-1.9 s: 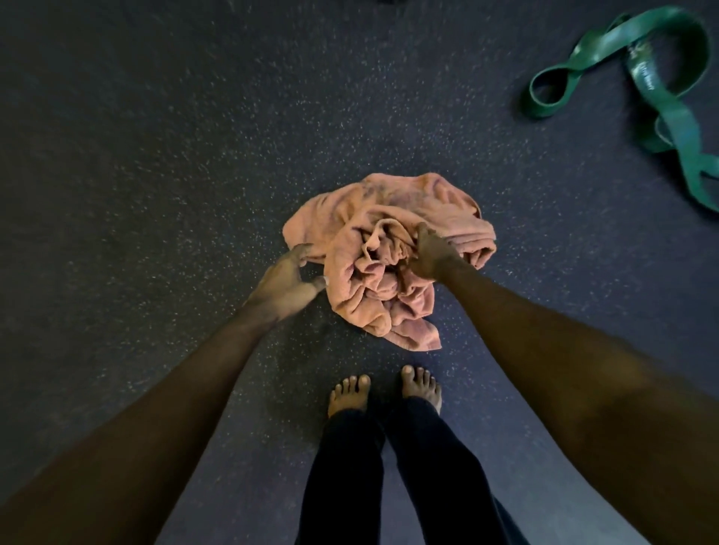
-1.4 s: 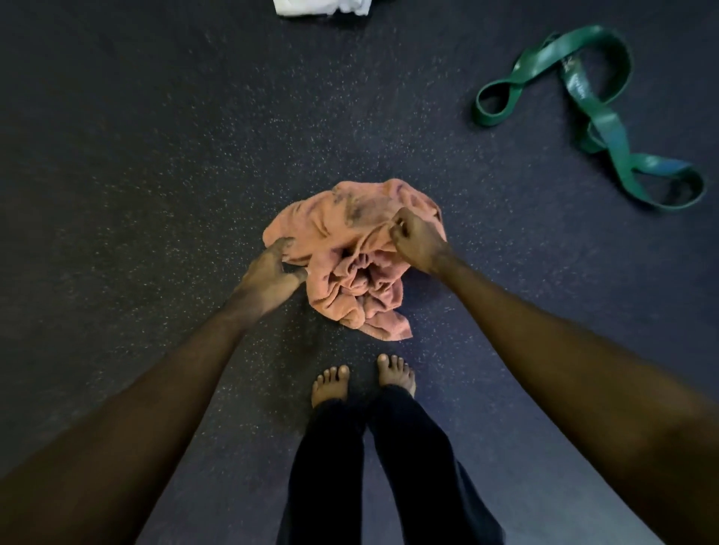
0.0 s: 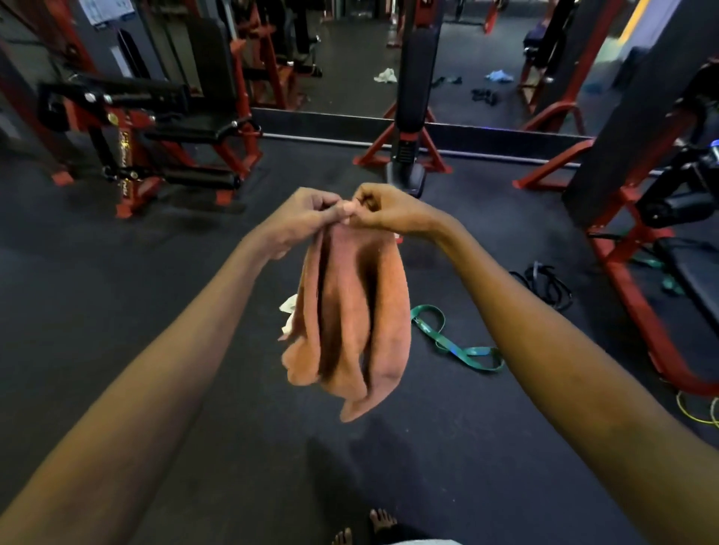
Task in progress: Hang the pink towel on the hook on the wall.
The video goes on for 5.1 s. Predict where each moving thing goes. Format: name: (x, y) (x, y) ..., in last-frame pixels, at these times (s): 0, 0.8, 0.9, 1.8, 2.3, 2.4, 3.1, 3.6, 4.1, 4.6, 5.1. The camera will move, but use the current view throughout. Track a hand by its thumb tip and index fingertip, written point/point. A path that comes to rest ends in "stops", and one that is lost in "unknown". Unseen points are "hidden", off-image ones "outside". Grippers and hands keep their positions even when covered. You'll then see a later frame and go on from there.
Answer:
pink towel: (351, 309) (415, 324) (438, 322) outside outside outside outside outside outside outside outside
left hand: (359, 206)/(354, 222) (448, 200)/(446, 208) (485, 204)/(481, 209) outside outside outside outside outside outside outside outside
right hand: (346, 227)/(353, 222) (462, 250)/(454, 258) (489, 264)/(477, 269) outside outside outside outside outside outside outside outside

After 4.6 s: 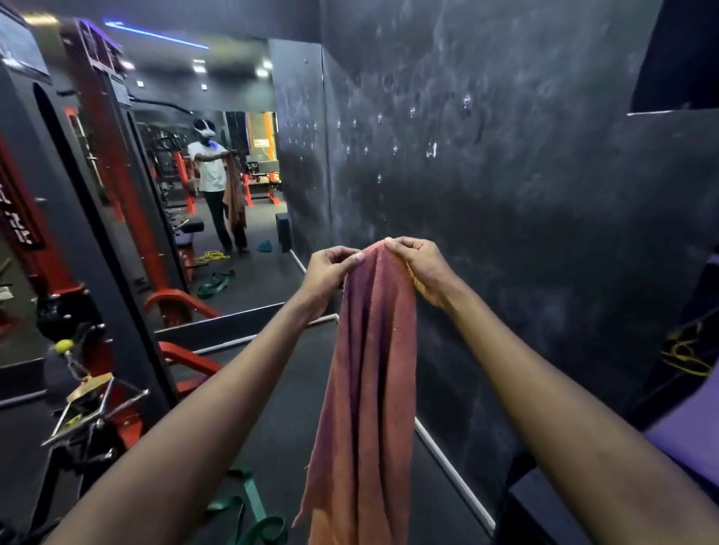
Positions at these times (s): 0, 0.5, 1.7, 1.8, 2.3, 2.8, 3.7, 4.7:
pink towel: (368, 399) (360, 289) (326, 206) (327, 203) (338, 177) (337, 173) (328, 176) (314, 217)
left hand: (363, 257)/(365, 259) (347, 188)/(348, 190) (318, 144)/(320, 146) (318, 143)/(320, 144) (329, 126)/(329, 126) (336, 127)/(336, 128) (332, 132)/(334, 131) (350, 195)/(358, 193)
right hand: (382, 241)/(376, 249) (360, 184)/(357, 189) (327, 147)/(326, 147) (326, 145)/(326, 146) (334, 125)/(336, 125) (336, 127)/(338, 127) (334, 132)/(336, 130) (337, 204)/(345, 204)

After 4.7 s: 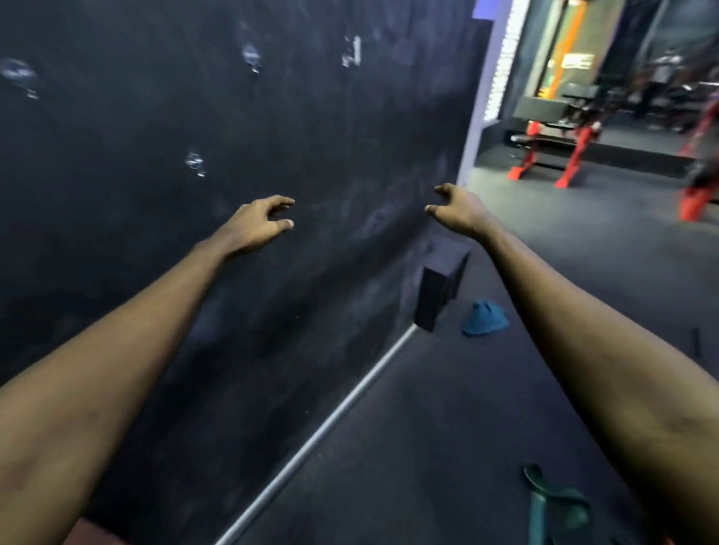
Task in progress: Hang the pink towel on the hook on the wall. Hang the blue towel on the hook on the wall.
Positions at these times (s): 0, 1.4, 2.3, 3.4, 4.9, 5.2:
blue towel: (485, 319) (485, 319) (485, 319) (485, 319) (535, 199) (527, 189)
left hand: (291, 225)/(295, 204) (489, 243)/(488, 236) (504, 248)/(502, 247) (472, 310)/(471, 309) (536, 167)/(539, 166) (535, 155)/(533, 158)
right hand: (425, 210)/(438, 193) (555, 258)/(561, 258) (542, 267)/(544, 273) (485, 329)/(484, 334) (557, 169)/(557, 175) (542, 145)/(537, 151)

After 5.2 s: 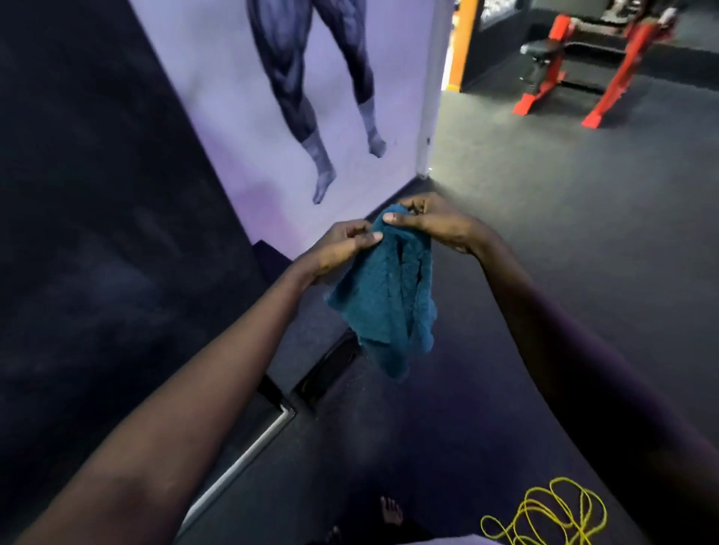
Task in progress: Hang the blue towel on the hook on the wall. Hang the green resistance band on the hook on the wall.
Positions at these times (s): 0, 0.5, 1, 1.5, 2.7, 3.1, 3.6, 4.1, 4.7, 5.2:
blue towel: (390, 292) (266, 354) outside hidden hidden hidden hidden hidden hidden hidden
left hand: (378, 238)/(379, 242) (188, 305)/(195, 310) outside unknown
right hand: (384, 222)/(385, 227) (214, 274)/(205, 281) outside unknown

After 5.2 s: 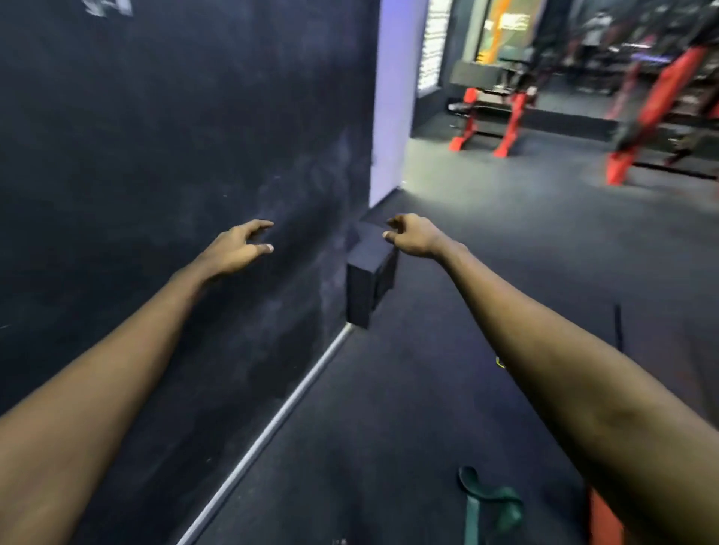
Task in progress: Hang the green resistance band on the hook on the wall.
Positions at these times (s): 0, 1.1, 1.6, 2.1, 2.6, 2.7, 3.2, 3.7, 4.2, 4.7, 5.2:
green resistance band: (485, 501) (485, 501) (485, 501) (485, 501) (501, 508) (505, 492) (533, 388) (544, 282) (540, 215) (494, 202) (402, 253)
left hand: (271, 251)/(272, 226) (490, 312)/(497, 308) (482, 378)/(488, 378) (449, 428)/(456, 427) (450, 414)/(456, 414) (455, 404)/(460, 405) (499, 342)/(509, 347) (559, 283)/(567, 281) (536, 193)/(538, 201) (439, 137)/(444, 146) (344, 196)/(351, 203)
right hand: (385, 237)/(391, 226) (560, 363)/(571, 369) (510, 440)/(515, 448) (463, 481)/(476, 484) (459, 460)/(459, 477) (468, 442)/(465, 464) (531, 360)/(530, 369) (577, 259)/(574, 266) (558, 189)/(553, 197) (468, 188)/(458, 205) (344, 189)/(340, 207)

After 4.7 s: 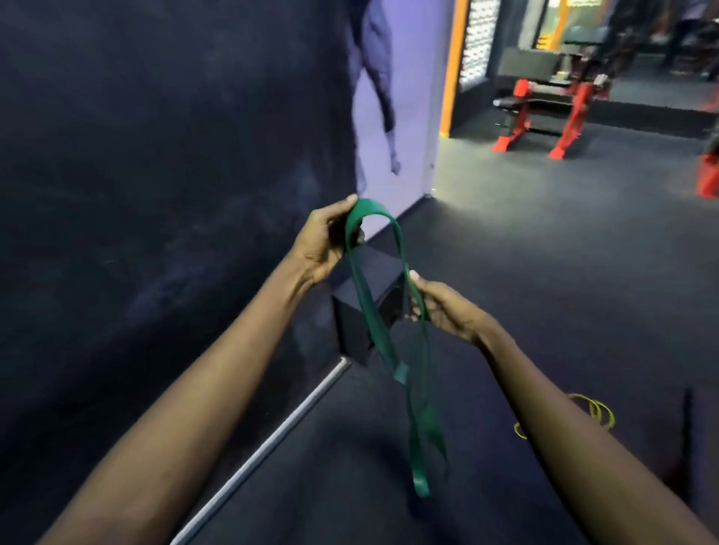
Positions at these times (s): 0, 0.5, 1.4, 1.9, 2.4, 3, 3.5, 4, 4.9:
green resistance band: (395, 343) (156, 474) outside hidden hidden hidden hidden hidden hidden
left hand: (350, 203)/(359, 216) (118, 335)/(128, 347) unknown
right hand: (400, 278)/(394, 295) (154, 305)/(142, 335) outside unknown

